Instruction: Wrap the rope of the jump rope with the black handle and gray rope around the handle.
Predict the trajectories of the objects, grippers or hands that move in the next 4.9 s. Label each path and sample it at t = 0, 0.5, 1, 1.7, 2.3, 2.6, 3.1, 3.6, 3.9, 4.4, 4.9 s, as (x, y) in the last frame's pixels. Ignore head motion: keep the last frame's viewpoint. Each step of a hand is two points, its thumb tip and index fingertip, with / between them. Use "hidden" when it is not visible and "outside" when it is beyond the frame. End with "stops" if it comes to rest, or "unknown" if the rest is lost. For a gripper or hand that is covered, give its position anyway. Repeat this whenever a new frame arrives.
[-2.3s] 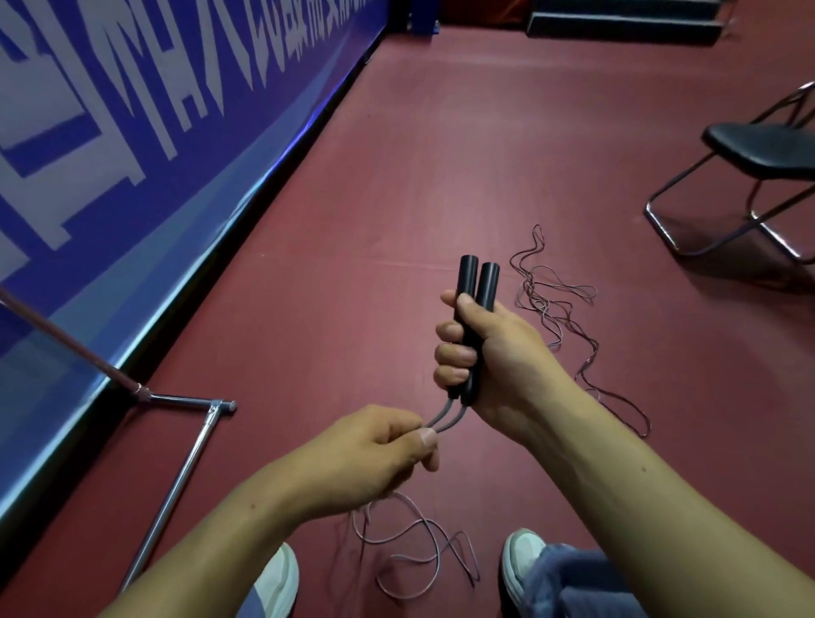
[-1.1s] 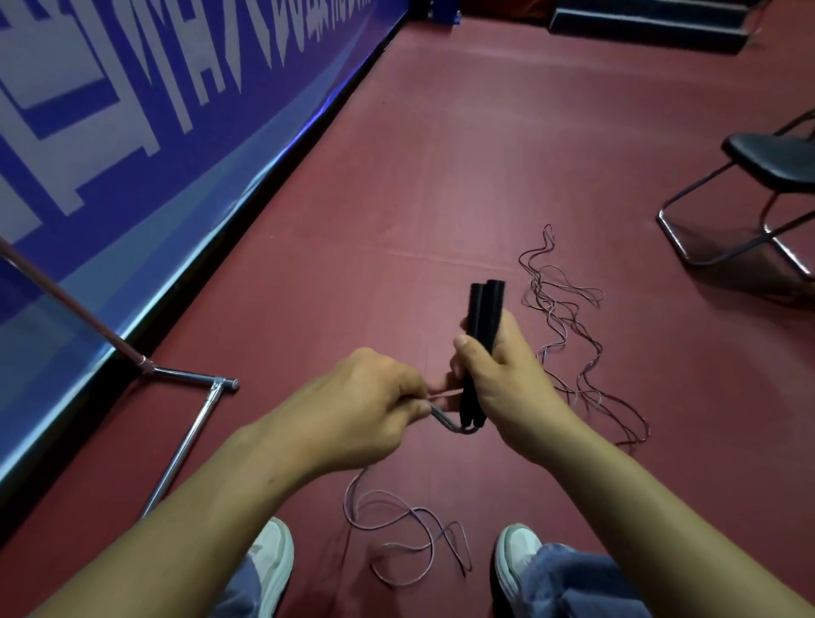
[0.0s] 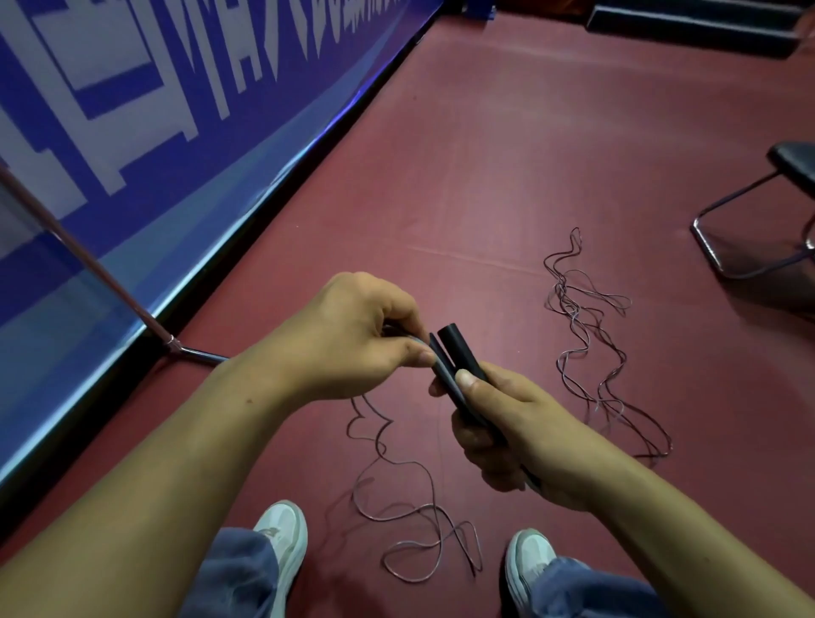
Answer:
jump rope with black handles and gray cord: (471, 395) (458, 407) (446, 414) (448, 430) (478, 404) (475, 398) (462, 383) (467, 385) (474, 385) (492, 384) (436, 462)
left hand: (431, 355)/(424, 351) (411, 348)/(414, 349) (401, 362)/(399, 365) (413, 378)/(409, 382) (426, 377)/(422, 393) (422, 342)/(432, 351) (420, 330)/(433, 337) (448, 369)/(451, 391) (426, 368)/(437, 386) (433, 419)/(421, 448) (441, 380)/(423, 408)
right hand: (457, 373)/(436, 395) (446, 407)/(438, 437) (427, 420)/(435, 438) (438, 447)/(454, 465) (465, 407)/(460, 433) (469, 374)/(448, 422) (450, 372)/(450, 413) (450, 386)/(468, 422) (455, 393)/(477, 417) (474, 394)/(501, 410) (408, 470)/(460, 471)

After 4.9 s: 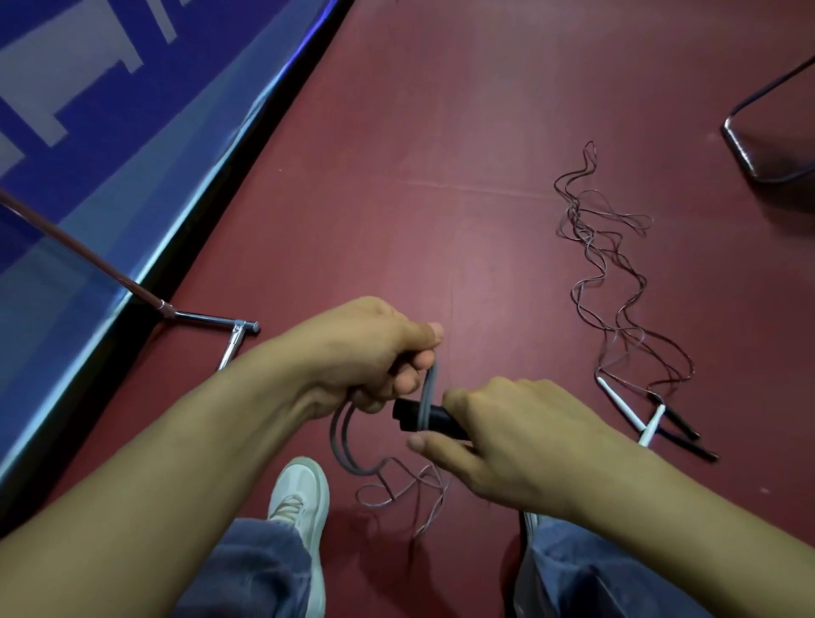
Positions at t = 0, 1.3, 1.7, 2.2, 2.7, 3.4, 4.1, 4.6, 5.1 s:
jump rope with black handles and gray cord: (442, 420) (504, 335) (490, 330) (482, 330) (471, 336) (447, 385) (445, 392) (450, 394) (454, 421)
left hand: (442, 326)/(422, 362) (456, 337)/(459, 344) (446, 329)/(451, 367) (447, 352)/(463, 380) (445, 304)/(435, 353) (469, 329)/(449, 336) (447, 360)/(432, 366) (453, 362)/(440, 359) (465, 371)/(443, 381)
right hand: (410, 433)/(471, 427) (502, 303)/(487, 366) (481, 296)/(476, 351) (466, 307)/(479, 356) (439, 340)/(480, 375) (417, 393)/(472, 420) (420, 400)/(476, 427) (410, 404)/(478, 434) (418, 458)/(487, 455)

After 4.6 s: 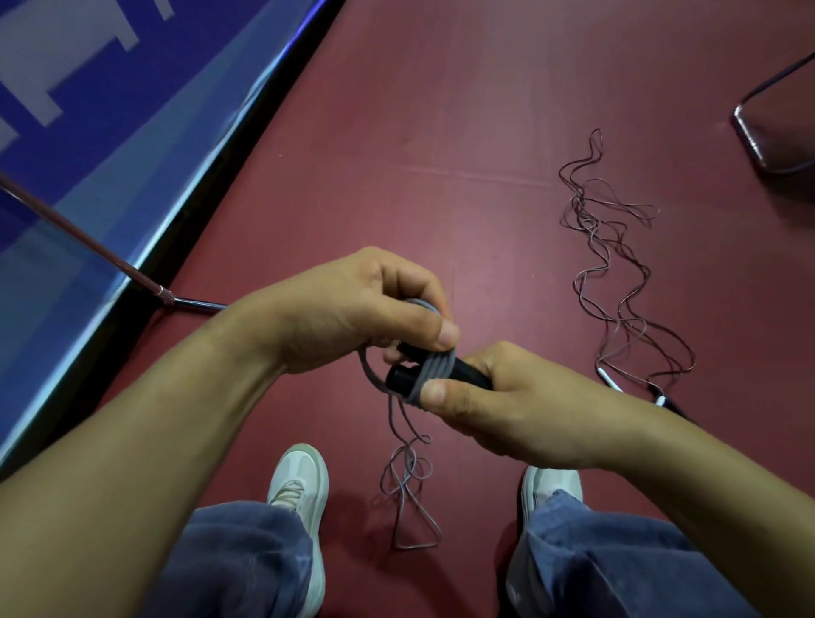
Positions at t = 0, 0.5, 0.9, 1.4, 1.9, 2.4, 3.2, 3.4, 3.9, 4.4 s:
jump rope with black handles and gray cord: (451, 377) (454, 405) (451, 401) (499, 337) (515, 307) (520, 307) (506, 313) stops
left hand: (454, 344)/(441, 342) (467, 354)/(444, 365) (470, 355)/(453, 355) (459, 344)/(504, 304) (485, 308)/(466, 349) (469, 312)/(465, 311) (481, 299)/(465, 343) (483, 299)/(454, 349) (500, 284)/(460, 353) (474, 303)/(481, 344)
right hand: (410, 387)/(479, 418) (417, 441)/(487, 439) (414, 437)/(476, 445) (480, 336)/(525, 394) (486, 314)/(516, 366) (506, 279)/(516, 351) (512, 263)/(485, 347) (511, 268)/(491, 345) (518, 246)/(484, 349) (518, 245)/(489, 351)

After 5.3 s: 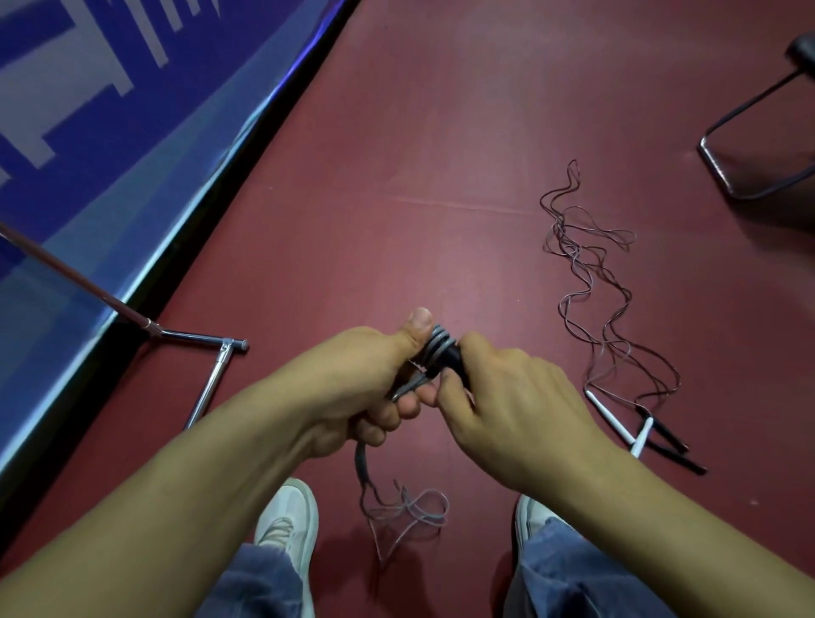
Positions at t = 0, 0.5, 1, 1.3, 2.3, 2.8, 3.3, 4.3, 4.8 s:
jump rope with black handles and gray cord: (451, 358) (444, 363) (477, 382) (465, 360) (469, 348) (471, 334) (454, 363) (431, 435) (443, 389)
left hand: (432, 303)/(433, 390) (441, 325)/(435, 389) (455, 347)/(439, 405) (478, 365)/(464, 364) (436, 369)/(402, 391) (419, 347)/(427, 377) (440, 353)/(430, 361) (441, 406)/(434, 386) unknown
right hand: (440, 361)/(469, 373) (429, 368)/(443, 380) (462, 329)/(444, 378) (459, 314)/(434, 343) (460, 318)/(461, 362) (464, 313)/(467, 357) (437, 345)/(461, 393) (407, 450)/(457, 466) (407, 438)/(453, 414)

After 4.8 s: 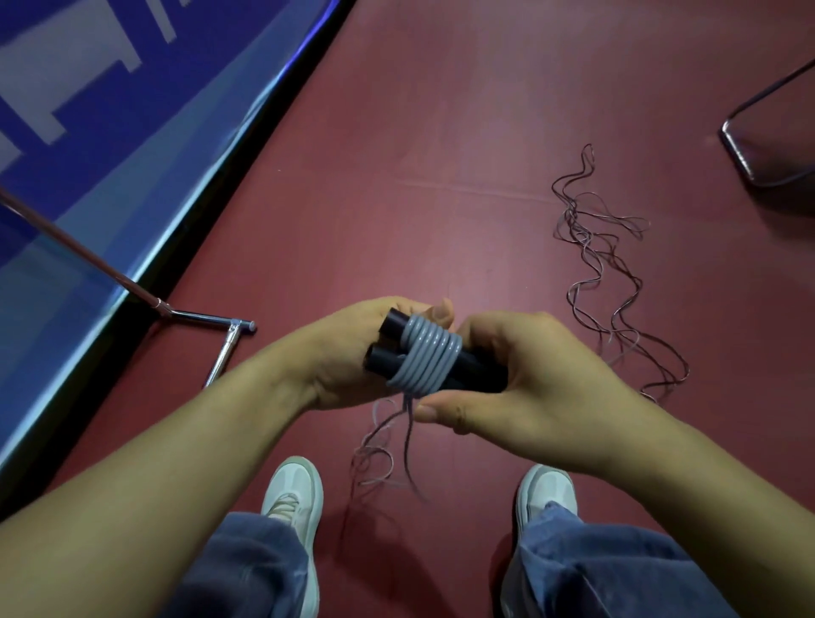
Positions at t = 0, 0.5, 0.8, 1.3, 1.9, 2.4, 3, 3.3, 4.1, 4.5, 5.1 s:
jump rope with black handles and gray cord: (447, 363) (469, 323) (488, 310) (478, 320) (469, 330) (474, 328) (442, 369) (433, 386) (470, 341) (486, 301) (472, 307)
right hand: (410, 410)/(457, 388) (440, 363)/(467, 304) (464, 348)/(479, 302) (457, 347)/(461, 272) (471, 350)/(459, 362) (467, 348)/(484, 352) (430, 390)/(456, 381) (415, 383)/(463, 392) (473, 322)/(489, 372) (493, 281)/(515, 354) (489, 316)/(475, 355)

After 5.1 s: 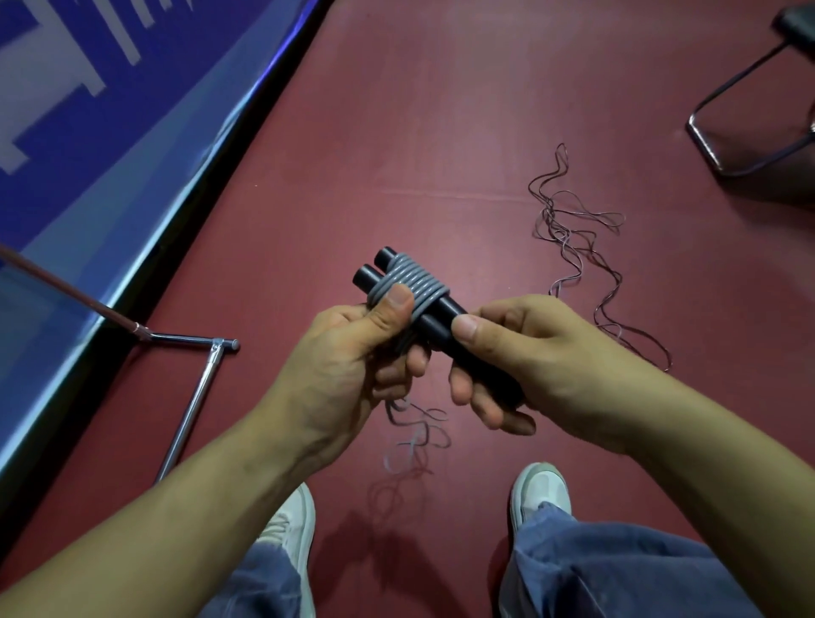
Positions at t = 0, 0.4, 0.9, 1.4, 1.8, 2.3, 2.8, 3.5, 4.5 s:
jump rope with black handles and gray cord: (433, 319) (435, 320) (435, 313) (439, 327) (409, 396) (372, 434) (422, 333) (448, 318) (383, 450)
left hand: (407, 290)/(437, 334) (403, 291)/(428, 343) (417, 298)/(426, 357) (398, 359)/(371, 372) (407, 363)/(408, 363) (392, 386)/(413, 384) (428, 368)/(419, 371) (419, 338)/(418, 390) (425, 365)/(399, 375)
right hand: (451, 326)/(441, 367) (446, 344)/(423, 378) (442, 335)/(451, 367) (442, 345)/(466, 376) (412, 409)/(464, 421) (387, 465)/(442, 468) (438, 371)/(455, 418) (454, 340)/(482, 370) (375, 468)/(458, 465)

